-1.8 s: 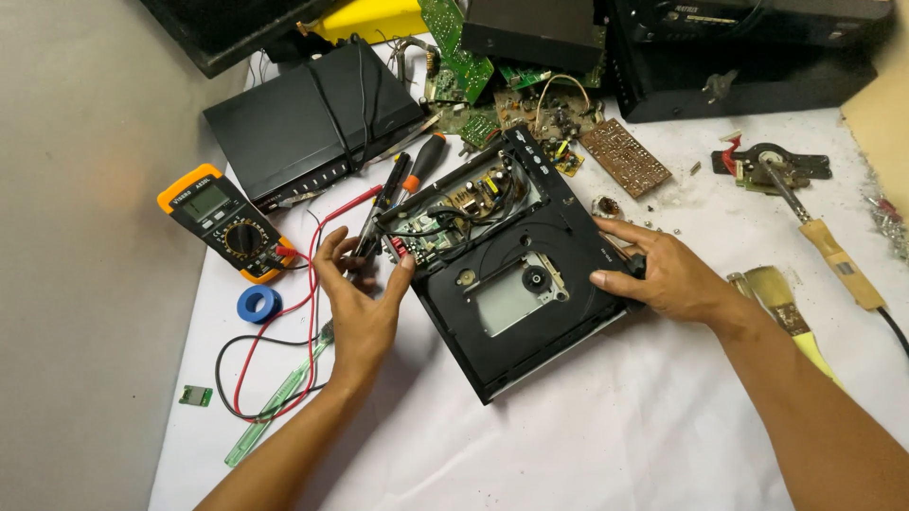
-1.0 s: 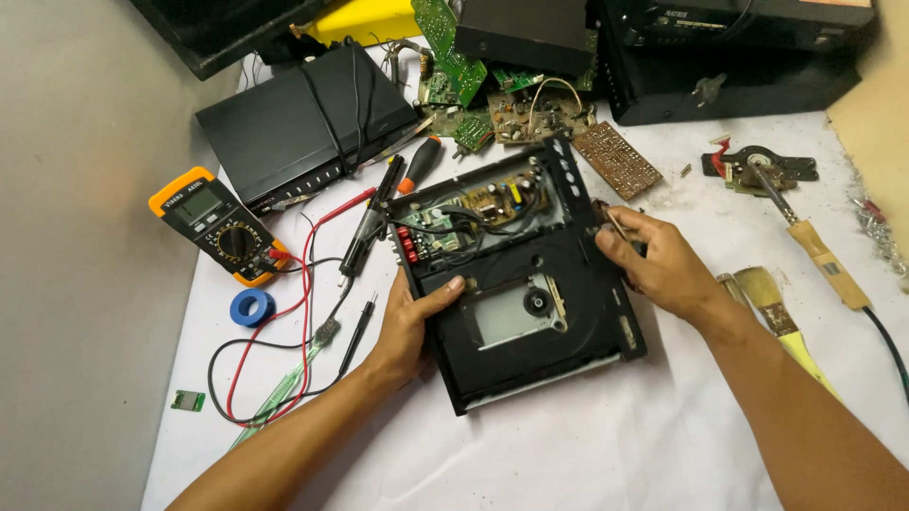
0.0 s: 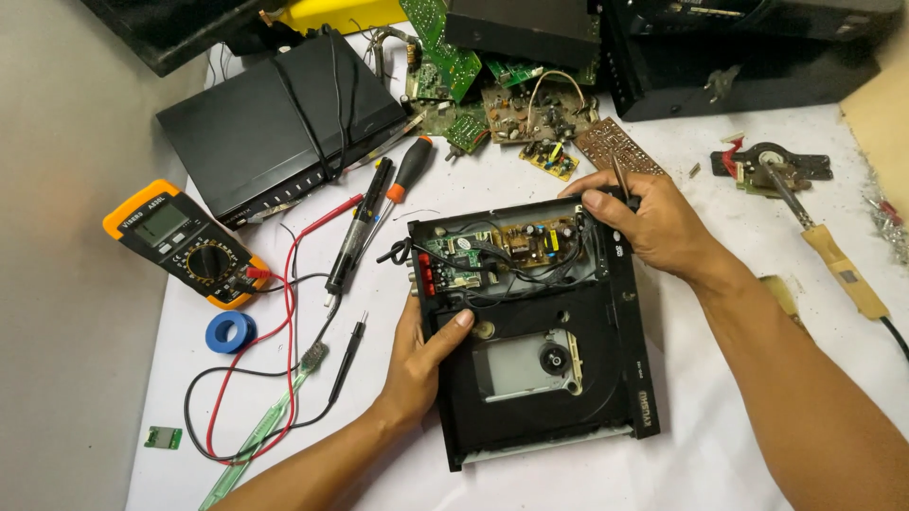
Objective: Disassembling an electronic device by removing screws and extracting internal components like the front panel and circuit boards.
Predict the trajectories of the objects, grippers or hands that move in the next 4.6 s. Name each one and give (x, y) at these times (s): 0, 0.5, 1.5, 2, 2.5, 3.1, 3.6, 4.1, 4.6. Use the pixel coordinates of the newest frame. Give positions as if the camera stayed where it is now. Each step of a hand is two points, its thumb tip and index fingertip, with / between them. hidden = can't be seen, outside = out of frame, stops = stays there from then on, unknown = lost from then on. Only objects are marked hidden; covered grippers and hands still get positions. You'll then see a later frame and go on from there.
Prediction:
DVD player metal chassis with circuit boards: (518, 326) (510, 314) (469, 285) (480, 289) (484, 288) (476, 285) (479, 285) (484, 290) (490, 293)
black front panel with wires: (625, 312) (611, 284) (534, 207) (543, 206) (546, 201) (534, 196) (539, 177) (545, 193) (564, 194)
black disc tray mechanism: (530, 365) (524, 352) (506, 306) (501, 305) (496, 298) (490, 293) (495, 294) (508, 304) (520, 312)
black-handled screwdriver: (628, 194) (632, 191) (642, 258) (663, 274) (666, 276) (649, 279) (639, 264) (672, 248) (679, 238)
left hand: (465, 313)/(457, 274) (453, 311)/(440, 268) (424, 300)/(424, 313) (411, 295)/(437, 286) (403, 291)/(434, 277) (406, 292)/(438, 285) (417, 298)/(424, 295) (437, 308)/(434, 302) (441, 316)/(432, 310)
right hand: (583, 194)/(568, 199) (591, 184)/(585, 169) (618, 276)/(599, 233) (630, 302)/(610, 230) (618, 301)/(610, 224) (612, 271)/(626, 217) (646, 257)/(645, 194) (643, 237)/(622, 230) (645, 236)/(623, 228)

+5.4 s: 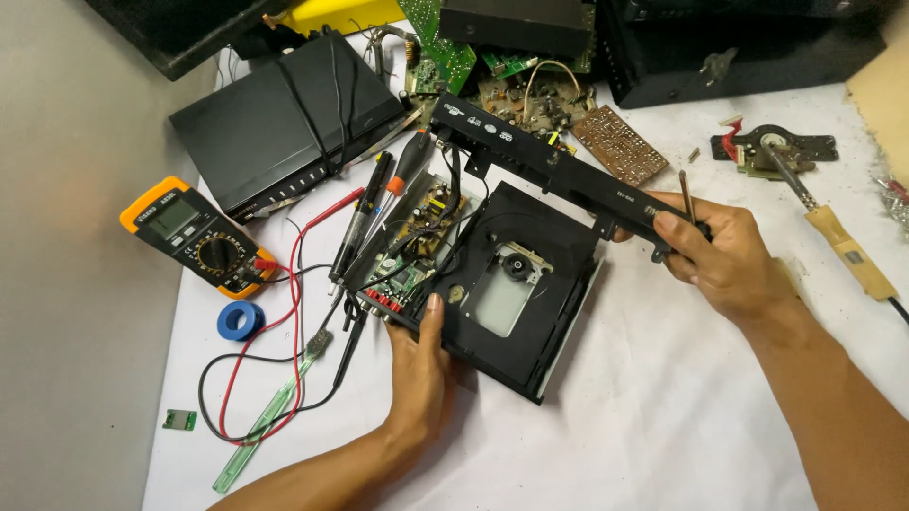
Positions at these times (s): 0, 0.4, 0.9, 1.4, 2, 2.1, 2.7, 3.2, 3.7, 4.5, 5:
DVD player metal chassis with circuit boards: (476, 284) (454, 264) (515, 278) stops
black front panel with wires: (557, 170) (544, 172) (564, 189) (549, 195) (527, 197) (528, 199) (529, 201) (524, 203) stops
black disc tray mechanism: (508, 290) (488, 266) (542, 264) stops
black-handled screwdriver: (693, 216) (682, 219) (681, 208) (660, 211) (638, 218) (638, 220) (639, 226) (633, 218) stops
left hand: (429, 300)/(423, 284) (409, 291)/(416, 285) (486, 330)/(545, 370) (512, 374)/(506, 385) (453, 284)/(451, 262) (440, 302)/(445, 268) (459, 294)/(457, 267) (467, 275)/(458, 276) (452, 286)/(450, 285) (427, 278)/(438, 268) (432, 276)/(436, 259)
right hand: (656, 215)/(622, 200) (648, 215)/(614, 207) (660, 201)/(622, 217) (646, 175)/(621, 240) (632, 181)/(604, 236) (634, 186)/(612, 227) (630, 193)/(613, 236) (621, 208)/(613, 234) (619, 210)/(608, 235) (618, 215)/(606, 230) (617, 215)/(608, 238)

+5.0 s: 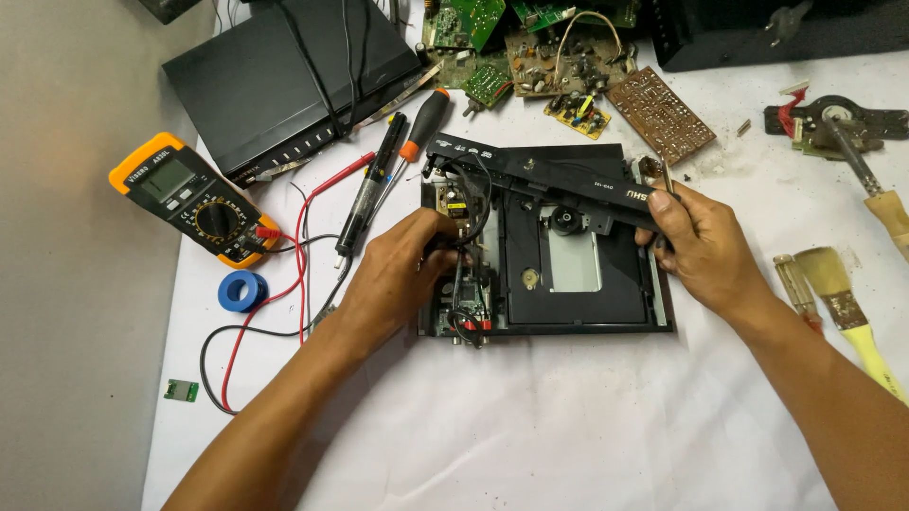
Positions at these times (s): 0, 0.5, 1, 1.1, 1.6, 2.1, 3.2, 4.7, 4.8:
black front panel with wires: (545, 180) (571, 132) (581, 130) (581, 129) (579, 123) (576, 124) (572, 126) (604, 77) (604, 78)
black-handled screwdriver: (669, 197) (708, 195) (720, 188) (717, 188) (700, 193) (696, 193) (692, 196) (711, 184) (712, 183)
left hand: (447, 254)/(452, 237) (453, 258)/(453, 241) (451, 266)/(456, 237) (458, 278)/(457, 233) (446, 262)/(460, 224) (438, 244)/(454, 231) (474, 275)/(455, 252) (444, 245)/(450, 201) (422, 253)/(424, 165)
right hand: (655, 195)/(641, 219) (703, 168)/(659, 186) (723, 168)/(682, 192) (721, 167)/(680, 187) (700, 163)/(669, 178) (696, 166)/(668, 176) (693, 168)/(670, 181) (713, 157)/(649, 182) (718, 160)/(641, 166)

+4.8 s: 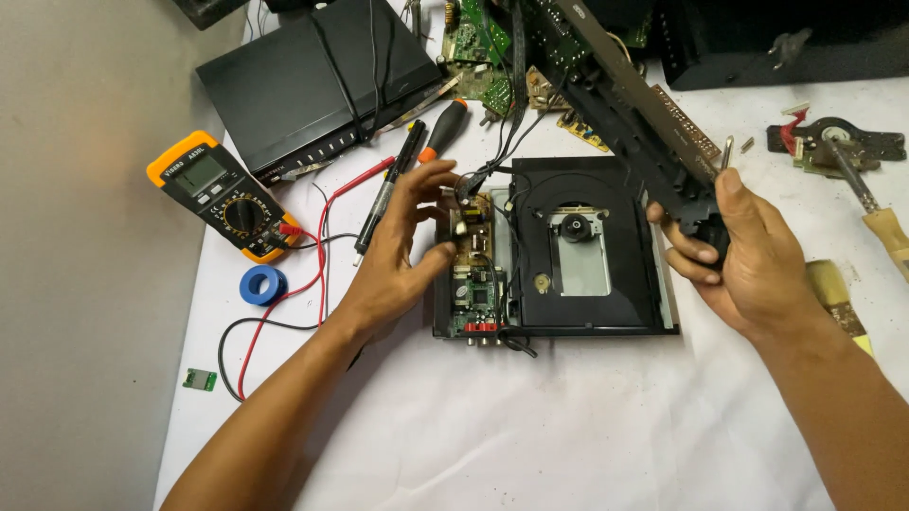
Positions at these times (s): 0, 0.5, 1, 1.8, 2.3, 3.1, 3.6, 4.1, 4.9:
black front panel with wires: (621, 92) (558, 117) (552, 226) (462, 150) (391, 134) (369, 138) (395, 145) (393, 143) (480, 100)
black disc tray mechanism: (581, 251) (581, 251) (581, 251) (581, 251) (576, 246) (605, 183) (613, 104) outside outside
black-handled screwdriver: (721, 192) (702, 183) (684, 210) (690, 219) (632, 313) (654, 248) hidden hidden (668, 249)
left hand: (445, 250)/(450, 168) (402, 200)/(397, 152) (403, 193)/(486, 213) (408, 211)/(447, 162) (366, 191)/(383, 159) (362, 197)/(378, 161) (380, 199)/(399, 166) (379, 194)/(400, 162) (466, 176)/(480, 126)
right hand: (728, 170)/(653, 175) (701, 149)/(658, 172) (674, 173)/(639, 211) (641, 240)/(641, 233) (589, 357)/(582, 288) (618, 286)/(620, 241) unknown

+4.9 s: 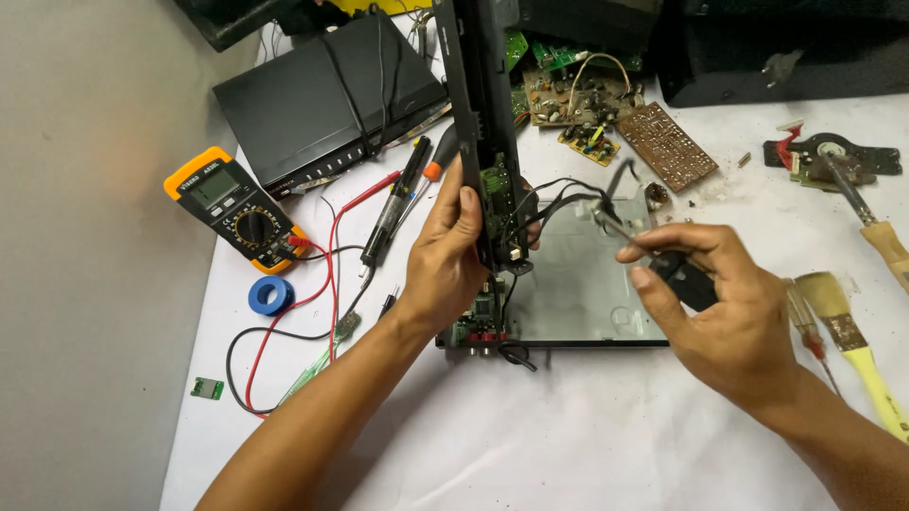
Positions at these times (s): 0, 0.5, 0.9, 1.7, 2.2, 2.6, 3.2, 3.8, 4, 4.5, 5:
black front panel with wires: (483, 121) (507, 115) (520, 123) (537, 133) stops
black-handled screwdriver: (665, 264) (608, 227) (601, 208) (603, 217) (596, 202) (598, 203) (604, 201) (595, 200) stops
left hand: (469, 192)/(483, 145) (487, 190)/(503, 149) (493, 200)/(503, 157) (515, 205)/(520, 147) (510, 202)/(514, 151) (512, 202)/(516, 155) (515, 203)/(517, 153) (510, 198)/(511, 153) (511, 197)/(514, 151) (535, 217)/(526, 154) (542, 220)/(531, 148)
right hand: (636, 272)/(648, 238) (589, 231)/(586, 211) (582, 208)/(577, 193) (582, 215)/(582, 208) (571, 209)/(585, 188) (590, 202)/(592, 195) (579, 206)/(600, 192) (580, 203)/(580, 181) (571, 209)/(583, 177) (579, 204)/(584, 183) (580, 198)/(579, 185)

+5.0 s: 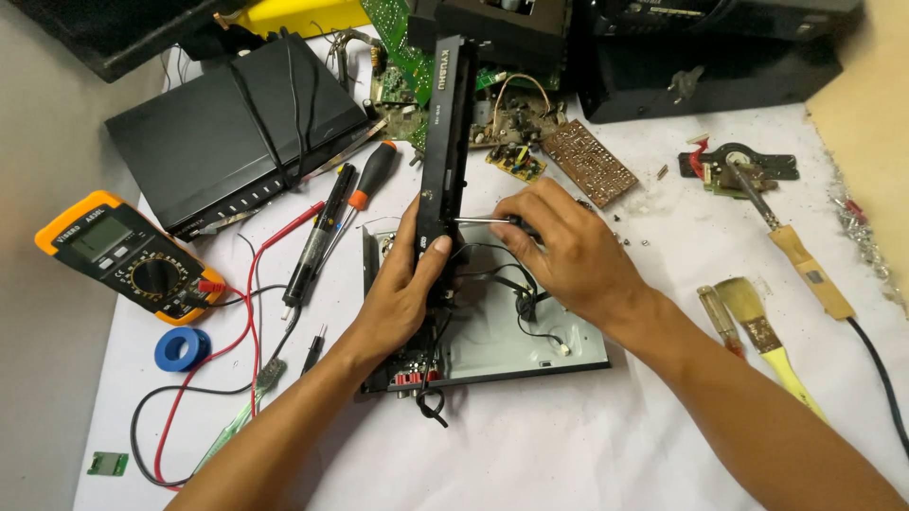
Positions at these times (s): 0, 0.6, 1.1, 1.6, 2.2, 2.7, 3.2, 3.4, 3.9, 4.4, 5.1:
black front panel with wires: (445, 159) (441, 165) (446, 164) (445, 163) (426, 163) (382, 168) (427, 176) (437, 181) (443, 183) (433, 179) (443, 181)
black-handled screwdriver: (514, 221) (514, 226) (514, 228) (524, 226) (621, 248) (495, 255) (631, 236) (616, 243) (517, 282) (530, 280) (493, 291)
left hand: (459, 252)/(445, 177) (446, 255)/(436, 180) (449, 260)/(446, 189) (447, 260)/(442, 192) (433, 250)/(420, 182) (394, 257)/(386, 193) (398, 241)/(418, 197) (411, 251)/(430, 196) (421, 261)/(431, 199) (423, 266)/(433, 201) (427, 269)/(439, 207)
right hand: (497, 226)/(496, 213) (491, 234)/(492, 207) (498, 229)/(503, 218) (509, 226)/(508, 219) (602, 255)/(589, 241) (482, 270)/(472, 254) (605, 240)/(608, 219) (579, 246)/(579, 223) (472, 304)/(479, 277) (476, 300)/(475, 262) (466, 293)/(444, 245)

